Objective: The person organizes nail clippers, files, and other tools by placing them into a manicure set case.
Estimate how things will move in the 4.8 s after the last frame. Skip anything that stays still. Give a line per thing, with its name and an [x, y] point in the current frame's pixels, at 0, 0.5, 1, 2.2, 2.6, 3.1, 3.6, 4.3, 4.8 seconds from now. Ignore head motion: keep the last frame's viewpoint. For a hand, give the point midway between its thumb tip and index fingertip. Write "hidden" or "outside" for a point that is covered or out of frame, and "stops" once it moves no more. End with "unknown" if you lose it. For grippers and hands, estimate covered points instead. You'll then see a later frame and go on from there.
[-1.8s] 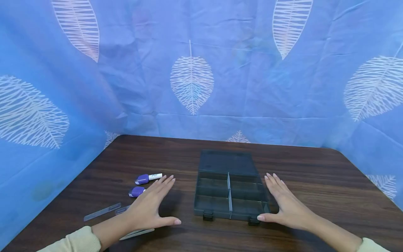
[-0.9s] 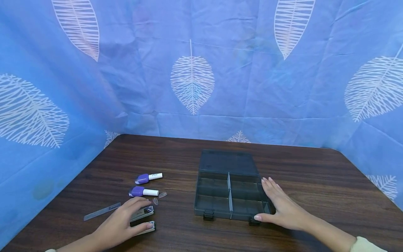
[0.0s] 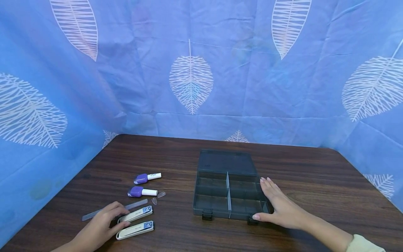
cream nail clipper: [135, 215] [135, 214] [136, 212] [171, 188] [181, 184] [195, 179] [208, 175] [212, 179] [212, 181]
left hand: [136, 219] [134, 220] [134, 215] [169, 193] [179, 187] [192, 181] [206, 176] [212, 180] [209, 181]

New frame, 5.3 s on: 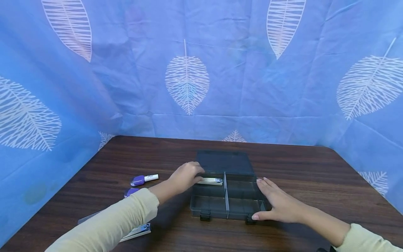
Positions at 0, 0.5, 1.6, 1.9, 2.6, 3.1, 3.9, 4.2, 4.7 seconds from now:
cream nail clipper: [134, 233] [134, 233] [134, 233] [134, 233] [131, 231] [131, 231] [141, 223] [148, 213] [162, 201]
left hand: [209, 177] [197, 176] [160, 197] [150, 210] [136, 232] [129, 238] [140, 224] [145, 215] [159, 203]

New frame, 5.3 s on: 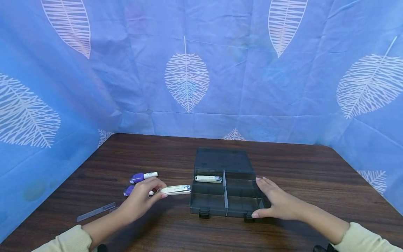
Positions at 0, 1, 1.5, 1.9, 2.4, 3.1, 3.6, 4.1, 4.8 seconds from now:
cream nail clipper: [175, 190] [196, 177] [206, 175] [209, 179] [209, 182] stops
left hand: [172, 193] [193, 180] [205, 176] [208, 179] [209, 183] [205, 183] [208, 170] [199, 167] [171, 168]

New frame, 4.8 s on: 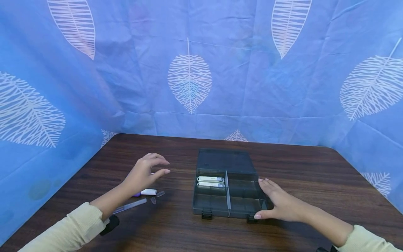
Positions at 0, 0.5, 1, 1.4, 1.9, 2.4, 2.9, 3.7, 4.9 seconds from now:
purple nail polish bottle with white cap: [142, 192] [142, 192] [142, 192] [142, 191] [142, 190] [142, 191] [143, 190] [153, 186] [187, 189]
left hand: [174, 169] [153, 178] [142, 188] [140, 193] [137, 193] [136, 193] [137, 192] [146, 187] [181, 191]

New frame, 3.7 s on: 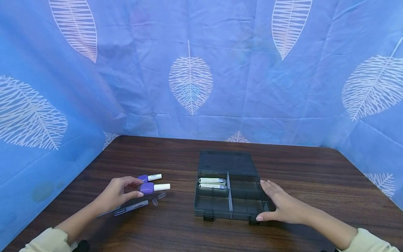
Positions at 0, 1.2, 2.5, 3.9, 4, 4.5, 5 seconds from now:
purple nail polish bottle with white cap: [154, 188] [188, 191] [215, 199] stops
left hand: [148, 189] [183, 192] [211, 196] [189, 178] [181, 174] [151, 170] [145, 180]

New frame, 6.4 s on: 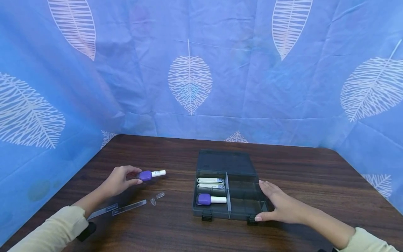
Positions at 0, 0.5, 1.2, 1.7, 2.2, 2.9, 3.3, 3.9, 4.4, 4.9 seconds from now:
purple nail polish bottle with white cap: [152, 175] [153, 173] [164, 176] [173, 180] [187, 186] [208, 195] [211, 202] [211, 205] [211, 207] [211, 208]
left hand: [146, 176] [147, 175] [158, 179] [167, 183] [181, 188] [201, 195] [206, 200] [205, 203] [205, 203] [202, 190]

